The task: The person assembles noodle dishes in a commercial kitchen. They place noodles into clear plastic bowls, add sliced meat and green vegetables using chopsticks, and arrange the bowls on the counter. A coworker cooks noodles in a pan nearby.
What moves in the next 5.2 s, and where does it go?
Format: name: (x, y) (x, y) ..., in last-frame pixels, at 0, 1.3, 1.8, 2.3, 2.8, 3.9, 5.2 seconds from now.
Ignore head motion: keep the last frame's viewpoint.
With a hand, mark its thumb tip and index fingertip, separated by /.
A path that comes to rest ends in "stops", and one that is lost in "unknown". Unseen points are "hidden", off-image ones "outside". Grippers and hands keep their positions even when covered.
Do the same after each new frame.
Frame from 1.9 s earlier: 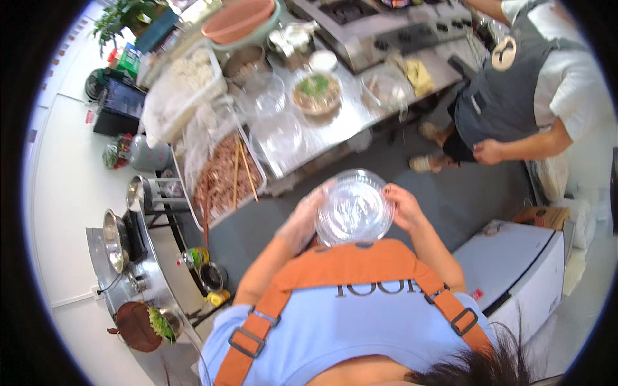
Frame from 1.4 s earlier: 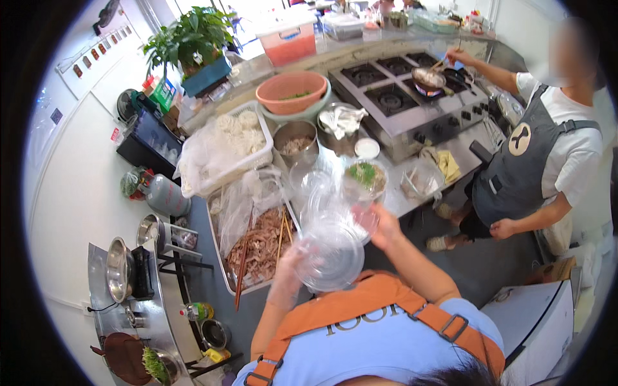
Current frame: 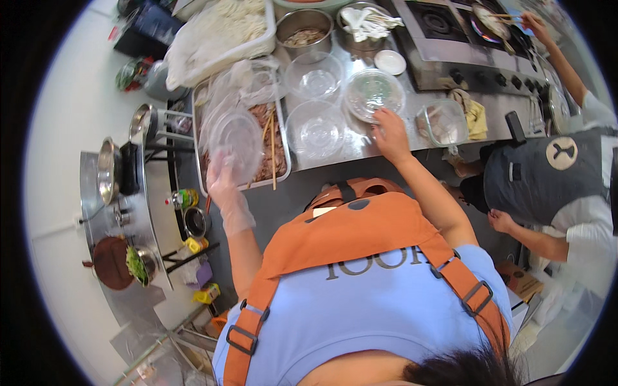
clear plastic lid: (375, 94) (378, 104) (384, 123) (384, 123) (384, 122) (385, 118) (381, 118)
stack of clear plastic lids: (235, 147) (256, 96) stops
plastic bowl of noodles, meat and greens: (374, 97) (378, 107) (383, 124) (384, 124) (383, 124) stops
left hand: (230, 160)/(225, 150) (366, 146)/(363, 144) (362, 142)/(358, 145) (363, 144)/(360, 147) (373, 151)/(371, 155) (353, 134)/(354, 141) (358, 134)/(358, 138)
right hand: (377, 127)/(376, 116) (391, 125)/(393, 131) (402, 140)/(404, 146) (416, 135)/(409, 133) (410, 127)/(410, 132) (407, 130)/(410, 133) (402, 113)/(405, 117)

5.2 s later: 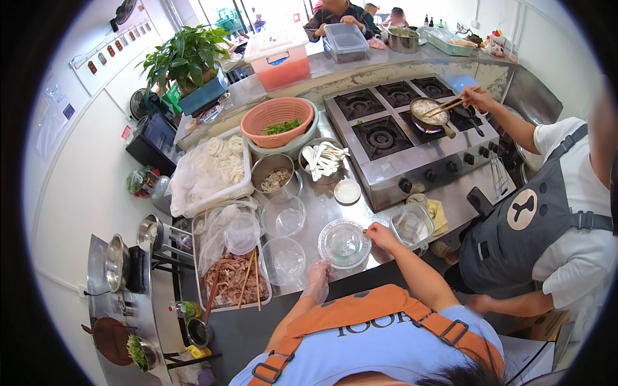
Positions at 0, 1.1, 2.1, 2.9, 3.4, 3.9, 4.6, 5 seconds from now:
clear plastic lid: (344, 243) (343, 242) (344, 239) (344, 238) (344, 239) (345, 239) (346, 239) (350, 229)
plastic bowl of noodles, meat and greens: (344, 245) (343, 244) (344, 242) (345, 240) (344, 241) (345, 240) (346, 241) (349, 232)
left hand: (328, 260)/(328, 264) (337, 264)/(337, 266) (343, 264)/(345, 267) (346, 263)/(350, 268) (344, 263)/(345, 271) (241, 261)/(244, 265) (237, 247)/(238, 251) (249, 263)/(250, 272)
right hand: (365, 234)/(369, 236) (364, 255)/(363, 261) (367, 247)/(367, 256) (364, 254)/(363, 262) (364, 256)/(362, 264) (329, 277)/(328, 283) (343, 261)/(338, 271) (362, 250)/(361, 254)

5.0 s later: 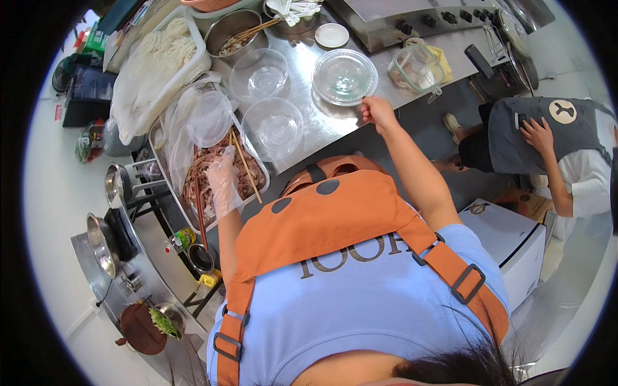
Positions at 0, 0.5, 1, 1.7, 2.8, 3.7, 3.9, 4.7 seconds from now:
clear plastic lid: (345, 76) (340, 60) (340, 60) (333, 58) (268, 68) stops
plastic bowl of noodles, meat and greens: (345, 79) (340, 63) (340, 63) (334, 61) (269, 71) stops
empty clear plastic bowl: (272, 128) (272, 128) (252, 152) (249, 150) (261, 147) (291, 122) stops
empty clear plastic bowl: (259, 76) (259, 76) (271, 92) (326, 116) (328, 113) (353, 89) stops
left hand: (230, 150)/(233, 161) (256, 150)/(258, 161) (240, 179)/(242, 190) (238, 175)/(241, 186) (252, 177)/(254, 184) (250, 154)/(256, 165) (228, 162)/(234, 171) (215, 154)/(221, 156)
right hand: (363, 100)/(363, 105) (333, 89)/(331, 101) (299, 94)/(300, 96) (358, 63)/(358, 59) (346, 99)/(349, 93) (379, 109)/(377, 119) (366, 122)/(368, 129) (397, 323)/(318, 239)

